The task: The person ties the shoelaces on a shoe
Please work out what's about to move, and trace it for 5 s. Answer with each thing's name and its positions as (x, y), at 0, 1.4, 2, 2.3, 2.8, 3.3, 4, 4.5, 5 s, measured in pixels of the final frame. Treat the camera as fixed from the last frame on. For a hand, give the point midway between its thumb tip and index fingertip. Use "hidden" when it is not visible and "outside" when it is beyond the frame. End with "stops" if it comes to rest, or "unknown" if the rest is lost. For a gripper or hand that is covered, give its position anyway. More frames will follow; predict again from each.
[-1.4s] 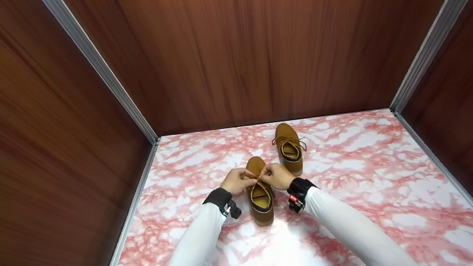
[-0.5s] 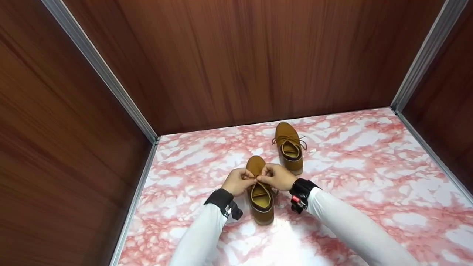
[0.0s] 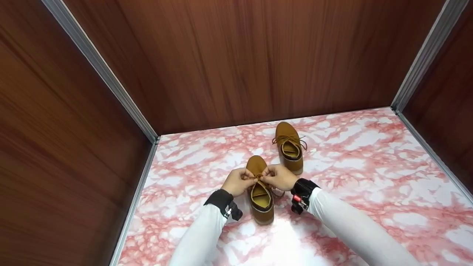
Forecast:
left hand: (259, 178) (255, 170) (260, 173) (262, 173) (260, 174) (259, 174) (259, 174) (256, 174) (250, 173)
right hand: (266, 177) (266, 178) (266, 178) (266, 179) (267, 178) (270, 174) (268, 181) (272, 177) (279, 172)

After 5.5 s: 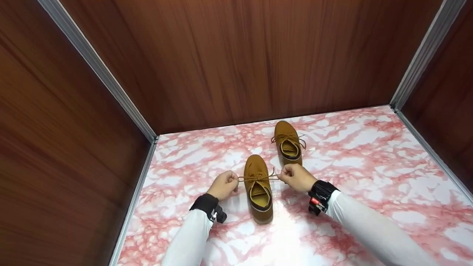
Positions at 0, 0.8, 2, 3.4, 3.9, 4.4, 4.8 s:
left hand: (241, 180) (246, 177) (247, 182) (245, 187) stops
right hand: (285, 176) (284, 177) (290, 174) (296, 176) (293, 177) (290, 178) (289, 177)

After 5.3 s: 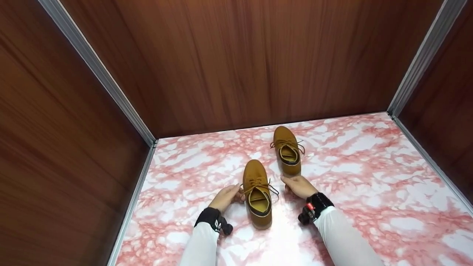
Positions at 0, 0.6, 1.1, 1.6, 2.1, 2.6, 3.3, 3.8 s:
tan suede shoe: (257, 194) (257, 194) (257, 194) (257, 194) (257, 194) (257, 190) (251, 157) (252, 156)
left hand: (246, 187) (248, 191) (252, 193) (254, 198) (255, 200) (257, 194) (250, 166) (251, 159)
right hand: (288, 182) (285, 183) (278, 191) (273, 199) (271, 203) (269, 196) (265, 163) (265, 158)

